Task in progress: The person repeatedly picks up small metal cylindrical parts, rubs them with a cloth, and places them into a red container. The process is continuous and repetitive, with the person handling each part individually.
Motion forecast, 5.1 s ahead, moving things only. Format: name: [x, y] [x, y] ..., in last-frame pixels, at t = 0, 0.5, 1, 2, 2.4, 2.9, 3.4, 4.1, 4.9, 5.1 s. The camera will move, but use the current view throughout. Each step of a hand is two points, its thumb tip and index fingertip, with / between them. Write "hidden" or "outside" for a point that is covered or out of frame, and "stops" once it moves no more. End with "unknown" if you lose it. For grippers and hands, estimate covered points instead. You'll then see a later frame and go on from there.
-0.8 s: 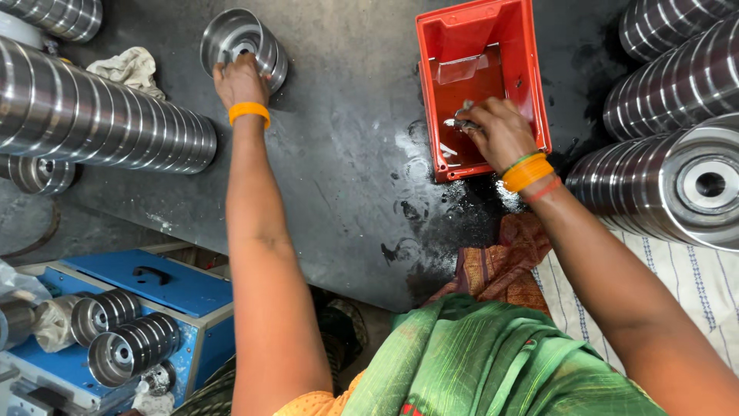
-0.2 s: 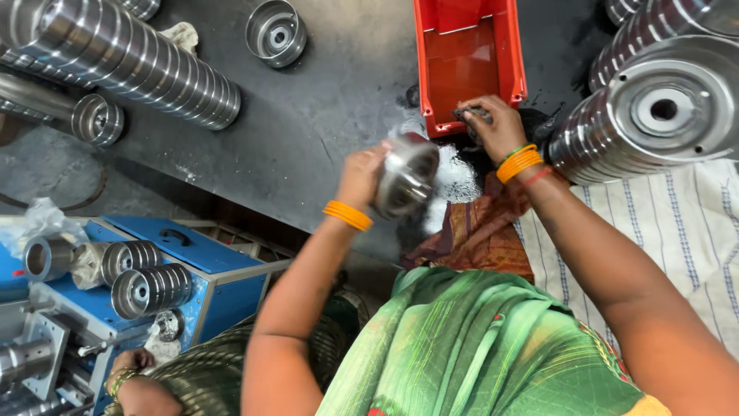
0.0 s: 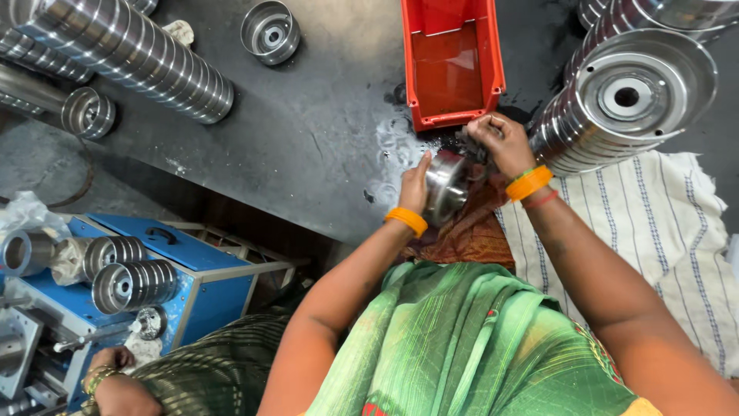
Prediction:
round steel cup-shaped part: [445, 187] [453, 202] [456, 190] [448, 184] [450, 181] [454, 173] [459, 166] [464, 152] [659, 63] [659, 63]
small dark grey rag: [475, 141] hidden hidden [482, 171] [461, 185] [493, 168] [457, 178] [507, 176] [503, 180] [505, 184]
left hand: [427, 158]/[436, 160] [414, 203]/[437, 207] [436, 182]/[440, 193] [430, 170]/[432, 166] [439, 168]/[434, 163] [459, 205]/[464, 198] [453, 210]/[457, 200] [475, 182]/[459, 146] [564, 110]/[579, 53] [414, 40]/[390, 16]
right hand: [470, 131]/[471, 130] [466, 158]/[461, 160] [473, 153]/[468, 156] [468, 175]/[469, 168] [457, 189]/[466, 177] [490, 165]/[488, 152] [470, 184]/[455, 179] [504, 170]/[505, 162] [495, 181]/[498, 172] [497, 185]/[500, 175]

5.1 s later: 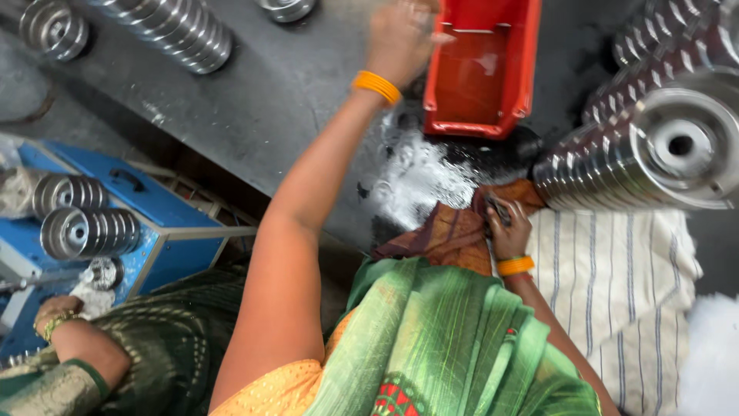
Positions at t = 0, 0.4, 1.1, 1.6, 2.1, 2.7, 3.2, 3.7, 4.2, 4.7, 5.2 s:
round steel cup-shaped part: [286, 7] outside [382, 157] [377, 200] [410, 208] [451, 217] [453, 209] [433, 200] [431, 207] [445, 201] [446, 205]
small dark grey rag: [498, 209] [503, 201] [508, 201] [459, 202] [479, 167] [477, 211] [464, 170] [441, 225] [451, 205] [488, 222] [440, 201]
left hand: [448, 43]/[429, 10] [305, 5]/outside [385, 151]/[382, 162] [382, 181]/[389, 184] [405, 182]/[415, 197] [409, 212]/[420, 208] [438, 197]/[430, 214] [397, 171]/[414, 171] [400, 176]/[414, 173] [452, 217]/[447, 200] [441, 236]/[442, 230]
right hand: [489, 208]/[494, 199] [498, 201]/[504, 192] [504, 192]/[509, 182] [452, 206]/[450, 192] [484, 141]/[472, 143] [468, 174]/[460, 180] [468, 163]/[465, 172] [443, 225]/[442, 216] [447, 197]/[454, 192] [491, 198]/[480, 198] [444, 207]/[440, 196]

